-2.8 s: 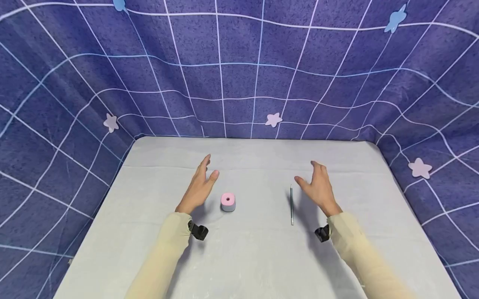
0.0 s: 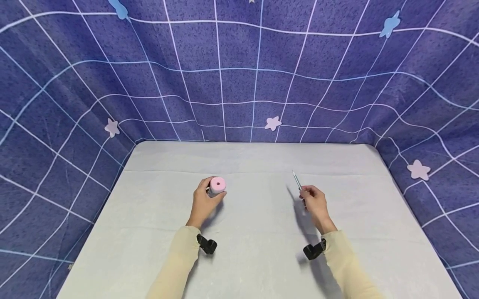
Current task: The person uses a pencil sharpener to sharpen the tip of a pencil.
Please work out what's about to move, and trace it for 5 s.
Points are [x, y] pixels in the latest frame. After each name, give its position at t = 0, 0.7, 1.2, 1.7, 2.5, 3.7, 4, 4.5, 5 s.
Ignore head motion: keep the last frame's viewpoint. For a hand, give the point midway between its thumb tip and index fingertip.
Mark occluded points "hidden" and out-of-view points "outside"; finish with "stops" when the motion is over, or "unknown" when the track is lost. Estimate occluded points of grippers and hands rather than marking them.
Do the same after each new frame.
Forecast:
pink and blue pencil sharpener: [217, 186] [222, 178] [232, 180] [239, 188] [248, 196] [243, 199] [245, 201] [242, 195] [242, 199]
green striped pencil: [302, 190] [296, 181] [283, 183] [276, 188] [269, 195] [264, 198] [265, 202] [262, 196] [260, 200]
left hand: [217, 186] [221, 177] [229, 178] [238, 187] [247, 195] [244, 198] [245, 200] [243, 195] [246, 201]
right hand: [296, 190] [292, 182] [281, 185] [275, 190] [266, 196] [260, 196] [257, 203] [255, 195] [251, 199]

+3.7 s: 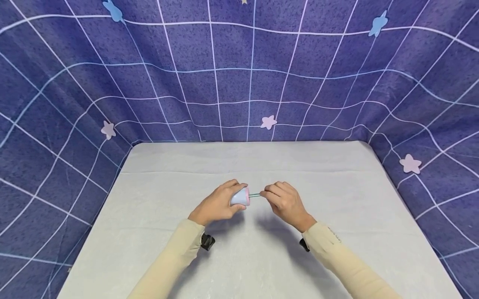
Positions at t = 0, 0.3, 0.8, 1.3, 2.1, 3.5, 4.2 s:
pink and blue pencil sharpener: [240, 197] [242, 199] [239, 193] [239, 197] [236, 188] [239, 193] [245, 196]

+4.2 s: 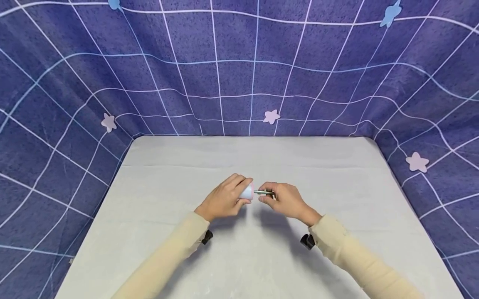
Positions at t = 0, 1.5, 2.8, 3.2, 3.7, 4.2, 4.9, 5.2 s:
right hand: [254, 196] [257, 187] [258, 184] [257, 183] [260, 199] [258, 186] [259, 195] [261, 199]

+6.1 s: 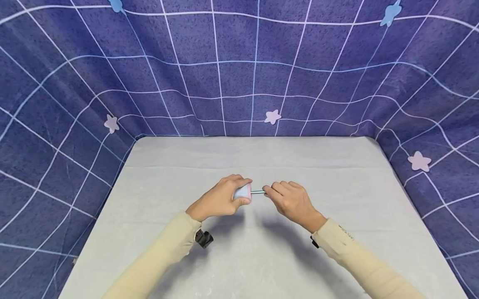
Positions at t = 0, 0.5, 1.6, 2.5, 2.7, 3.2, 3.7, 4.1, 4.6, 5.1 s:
pink and blue pencil sharpener: [242, 193] [251, 203] [248, 198] [251, 202] [252, 202] [242, 190] [243, 198] [250, 201] [247, 192] [246, 190]
left hand: [246, 190] [253, 199] [249, 196] [251, 196] [250, 194] [244, 188] [247, 199] [250, 195] [248, 189] [249, 188]
right hand: [260, 190] [260, 202] [262, 195] [259, 202] [259, 202] [262, 186] [259, 196] [258, 205] [260, 192] [262, 188]

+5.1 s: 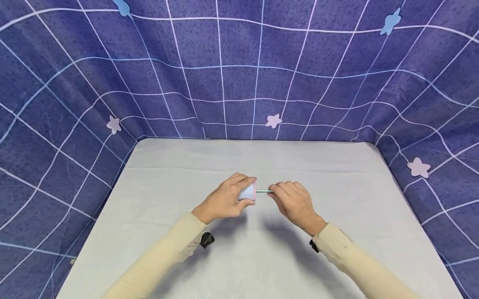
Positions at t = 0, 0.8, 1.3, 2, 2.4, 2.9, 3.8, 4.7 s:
pink and blue pencil sharpener: [248, 192] [243, 194] [244, 190] [253, 198] [246, 189] [249, 191] [248, 186] [253, 203]
green striped pencil: [267, 191] [262, 191] [263, 188] [268, 198] [266, 188] [267, 189] [270, 186] [270, 202]
left hand: [250, 190] [246, 192] [247, 188] [254, 195] [249, 188] [252, 190] [253, 186] [254, 201]
right hand: [264, 191] [259, 194] [259, 188] [263, 200] [262, 190] [261, 190] [270, 184] [264, 204]

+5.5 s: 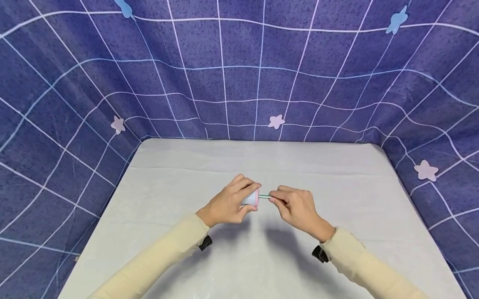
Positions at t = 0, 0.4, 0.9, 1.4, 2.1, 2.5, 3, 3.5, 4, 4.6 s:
pink and blue pencil sharpener: [251, 198] [255, 209] [248, 193] [244, 201] [249, 209] [243, 200] [245, 199] [257, 208] [239, 196] [249, 206]
green striped pencil: [269, 197] [271, 208] [268, 191] [265, 203] [266, 206] [264, 199] [264, 200] [271, 207] [262, 197] [267, 205]
left hand: [255, 197] [257, 205] [251, 192] [251, 204] [251, 206] [247, 199] [252, 201] [258, 203] [245, 197] [252, 206]
right hand: [263, 198] [265, 210] [266, 192] [263, 201] [261, 210] [262, 198] [260, 198] [266, 208] [261, 200] [260, 209]

